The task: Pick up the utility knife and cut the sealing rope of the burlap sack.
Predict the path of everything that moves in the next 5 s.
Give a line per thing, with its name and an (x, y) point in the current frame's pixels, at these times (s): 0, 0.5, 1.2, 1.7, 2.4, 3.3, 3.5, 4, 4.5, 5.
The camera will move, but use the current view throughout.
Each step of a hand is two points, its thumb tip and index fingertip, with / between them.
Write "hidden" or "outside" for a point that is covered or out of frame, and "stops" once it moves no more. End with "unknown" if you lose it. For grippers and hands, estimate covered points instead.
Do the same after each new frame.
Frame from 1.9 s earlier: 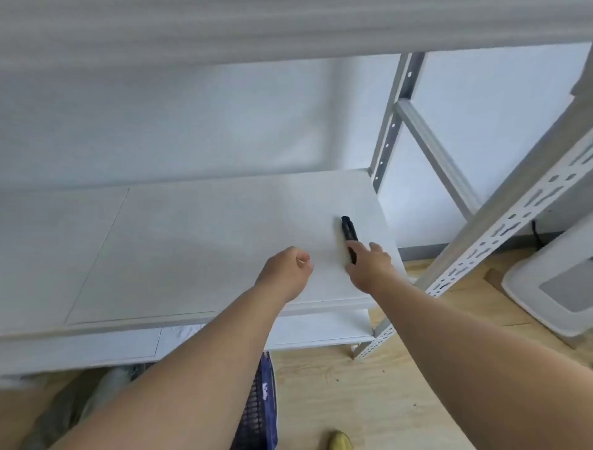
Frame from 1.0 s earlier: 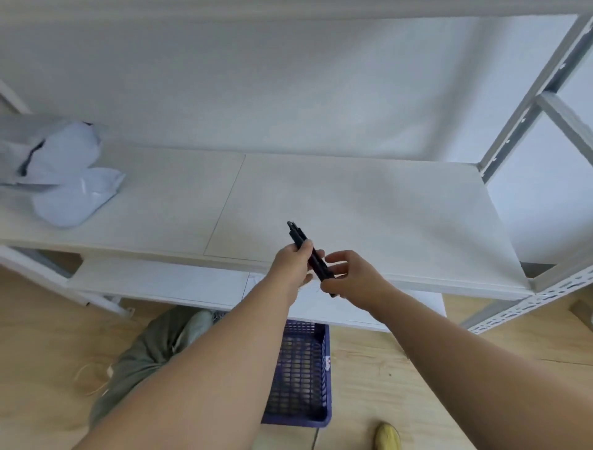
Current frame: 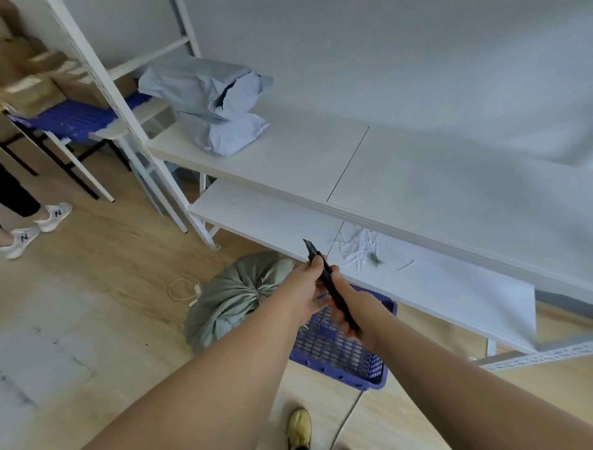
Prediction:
black utility knife: (332, 287) (310, 293) (252, 270) (245, 279) (255, 286) (263, 303) (269, 296) (274, 281) (277, 277) (270, 275)
left hand: (320, 258)/(331, 261) (302, 270)/(312, 275) (208, 246)/(214, 250) (202, 259)/(209, 263) (221, 257)/(224, 258) (255, 300)/(267, 291) (258, 302)/(264, 284) (259, 290)/(265, 281) (258, 286)/(260, 274) (261, 279)/(262, 266)
right hand: (329, 269)/(329, 307) (302, 277)/(298, 299) (243, 268)/(244, 271) (238, 278)/(238, 281) (248, 283)/(248, 288) (261, 301)/(262, 302) (265, 297)/(267, 298) (266, 277)/(269, 280) (270, 276)/(272, 274) (262, 271)/(264, 273)

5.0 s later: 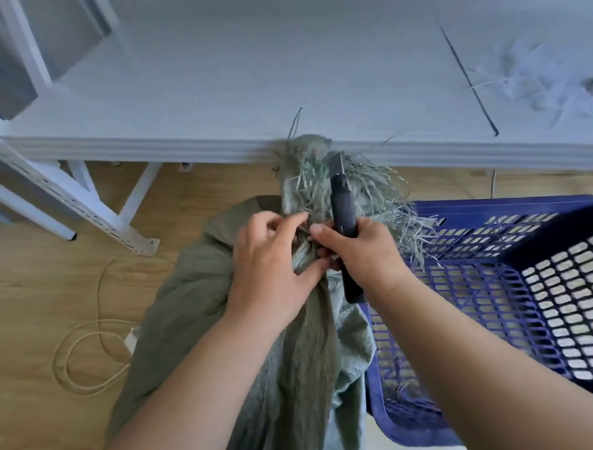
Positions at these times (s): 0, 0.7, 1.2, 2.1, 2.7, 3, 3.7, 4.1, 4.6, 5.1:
black utility knife: (346, 230) (391, 272) (404, 251) (415, 212) (375, 255) (384, 249) (398, 256) (378, 285) (381, 277) (380, 273)
green woven sack: (255, 325) (262, 364) (290, 333) (279, 332) (286, 340) (294, 339) (268, 343) (268, 342) (269, 336) (271, 335)
thin pale sealing rope: (309, 232) (340, 284) (356, 259) (336, 250) (342, 266) (346, 250) (322, 245) stops
left hand: (321, 252)/(308, 210) (348, 292)/(329, 281) (365, 290)/(358, 255) (349, 271)/(332, 255) (354, 287)/(332, 267) (370, 284)/(356, 221) (316, 260)/(305, 247) (314, 257)/(302, 235) (316, 259)/(307, 235) (322, 267)/(311, 242)
right hand: (312, 229)/(319, 232) (351, 264)/(356, 274) (366, 239)/(373, 245) (374, 216)/(381, 208) (342, 269)/(353, 270) (351, 252)/(349, 254) (374, 222)/(367, 237) (349, 261)/(356, 286) (351, 259)/(357, 278) (353, 257)/(363, 273)

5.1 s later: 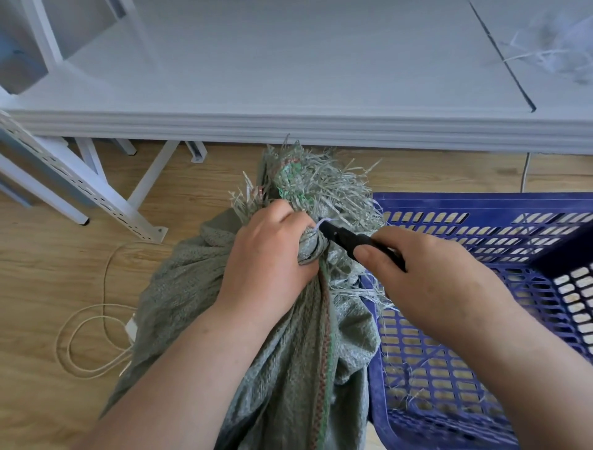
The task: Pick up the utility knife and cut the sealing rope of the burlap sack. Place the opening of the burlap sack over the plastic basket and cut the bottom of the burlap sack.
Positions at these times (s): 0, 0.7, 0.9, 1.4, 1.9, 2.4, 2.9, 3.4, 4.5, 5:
black utility knife: (387, 262) (388, 259) (389, 259) (425, 236) (387, 241) (416, 223) outside outside (386, 284) (357, 223)
green woven sack: (259, 325) (260, 327) (261, 327) (264, 336) (262, 338) (255, 336) (278, 293) (278, 293) (260, 335) (234, 325)
thin pale sealing rope: (321, 222) (321, 222) (321, 222) (321, 222) (338, 234) (348, 229) (502, 111) hidden hidden hidden
left hand: (323, 255)/(312, 227) (323, 244)/(310, 217) (323, 242)/(310, 216) (329, 259)/(316, 237) (342, 259)/(335, 228) (325, 236)/(331, 212) (449, 136)/(444, 47) (457, 108)/(444, 125) (294, 235)/(292, 221) (345, 270)/(353, 220)
right hand: (357, 242)/(368, 261) (360, 233)/(372, 257) (361, 230)/(374, 254) (400, 193)/(397, 220) (345, 236)/(350, 236) (370, 215)/(380, 208) (549, 121)/(564, 113) outside (353, 250)/(344, 263) (346, 184)/(329, 196)

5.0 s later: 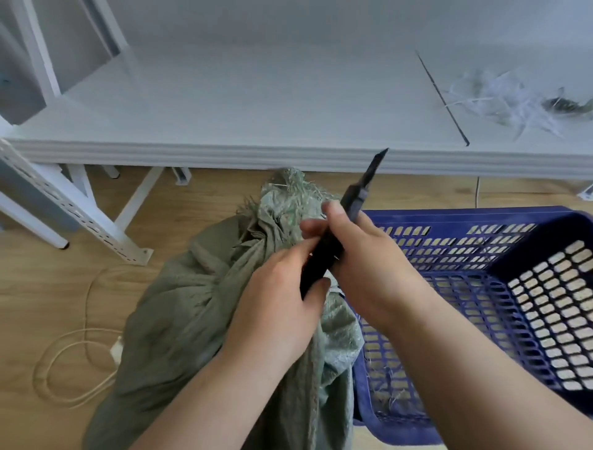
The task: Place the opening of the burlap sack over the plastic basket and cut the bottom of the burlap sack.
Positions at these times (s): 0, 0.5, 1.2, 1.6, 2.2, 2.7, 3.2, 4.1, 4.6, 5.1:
black utility knife: (336, 234) (328, 235) (331, 232) (338, 209) (420, 222) (406, 264) (451, 284) (415, 262) (375, 243) (361, 256)
green woven sack: (232, 334) (232, 334) (232, 334) (232, 334) (271, 332) (289, 330) (290, 333) (296, 334) (307, 345) (307, 345)
loose white fiber strand: hidden hidden hidden hidden hidden hidden (361, 245) (361, 245) (378, 238) (396, 230)
left hand: (328, 273)/(333, 232) (331, 272)/(340, 247) (336, 261)/(340, 231) (333, 244)/(344, 210) (350, 271)/(316, 210) (390, 346)/(415, 314) (406, 360)/(384, 316) (393, 375)/(405, 330) (345, 260)/(346, 244) (327, 251)/(328, 241)
right hand: (327, 203)/(313, 213) (324, 221)/(305, 220) (324, 223)/(303, 218) (329, 230)/(309, 203) (385, 205)/(389, 214) (388, 266)/(379, 256) (436, 284)/(433, 273) (408, 267)/(395, 251) (371, 253)/(363, 222) (344, 263)/(354, 258)

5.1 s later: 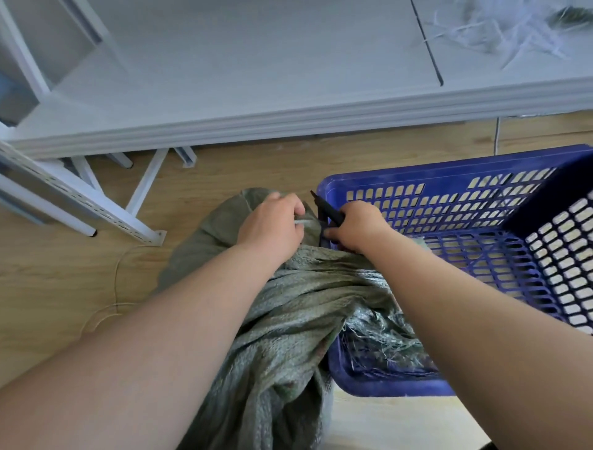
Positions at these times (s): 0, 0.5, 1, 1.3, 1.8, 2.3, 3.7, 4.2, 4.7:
black utility knife: (343, 221) (462, 174) (467, 205) (463, 190) (440, 194) (472, 180) (410, 200) (485, 177) (397, 227)
green woven sack: (264, 311) (264, 311) (264, 311) (264, 311) (264, 311) (264, 311) (264, 311) (264, 311) (259, 324)
loose white fiber strand: (375, 191) (394, 179) (398, 201) (416, 206) (371, 182) (406, 196) (370, 196) (430, 213) hidden
left hand: (301, 218)/(303, 209) (363, 175)/(373, 157) (372, 195)/(366, 190) (423, 228)/(409, 223) (374, 159)/(375, 177) (367, 228)/(351, 216) (362, 191)/(365, 201) (351, 213)/(351, 214) (355, 300)/(348, 246)
right hand: (325, 230)/(337, 223) (431, 176)/(433, 187) (434, 196)/(438, 204) (427, 178)/(427, 185) (408, 183)/(408, 189) (445, 169)/(449, 177) (382, 189)/(381, 194) (462, 176)/(470, 178) (360, 236)/(374, 238)

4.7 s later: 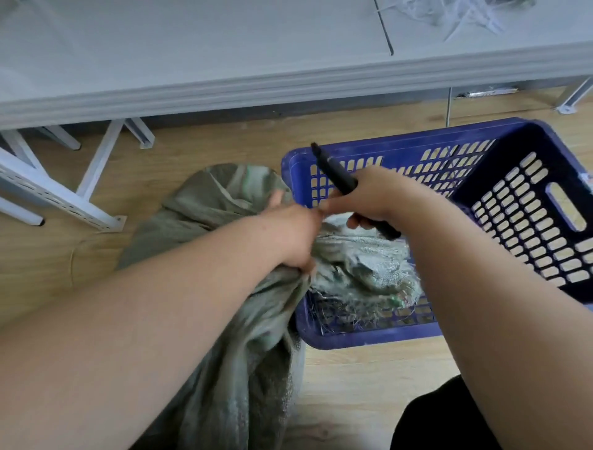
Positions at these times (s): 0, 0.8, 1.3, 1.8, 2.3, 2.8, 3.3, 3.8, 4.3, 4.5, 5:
black utility knife: (355, 193) (365, 167) (354, 180) (376, 205) (194, 216) (188, 244) (232, 235) hidden hidden hidden hidden
green woven sack: (227, 292) (257, 271) (240, 289) (237, 287) (207, 300) (217, 280) (149, 281) hidden hidden hidden hidden
left hand: (319, 264)/(312, 216) (322, 203)/(317, 195) (301, 214)/(295, 181) (305, 182)/(307, 161) (135, 252)/(122, 255) (125, 295)/(130, 288) (64, 311)/(64, 306) unknown
right hand: (321, 203)/(335, 205) (328, 165)/(335, 180) (334, 186)/(340, 190) (359, 208)/(366, 205) (176, 237)/(173, 222) (178, 256)/(176, 242) (234, 247)/(221, 221) unknown

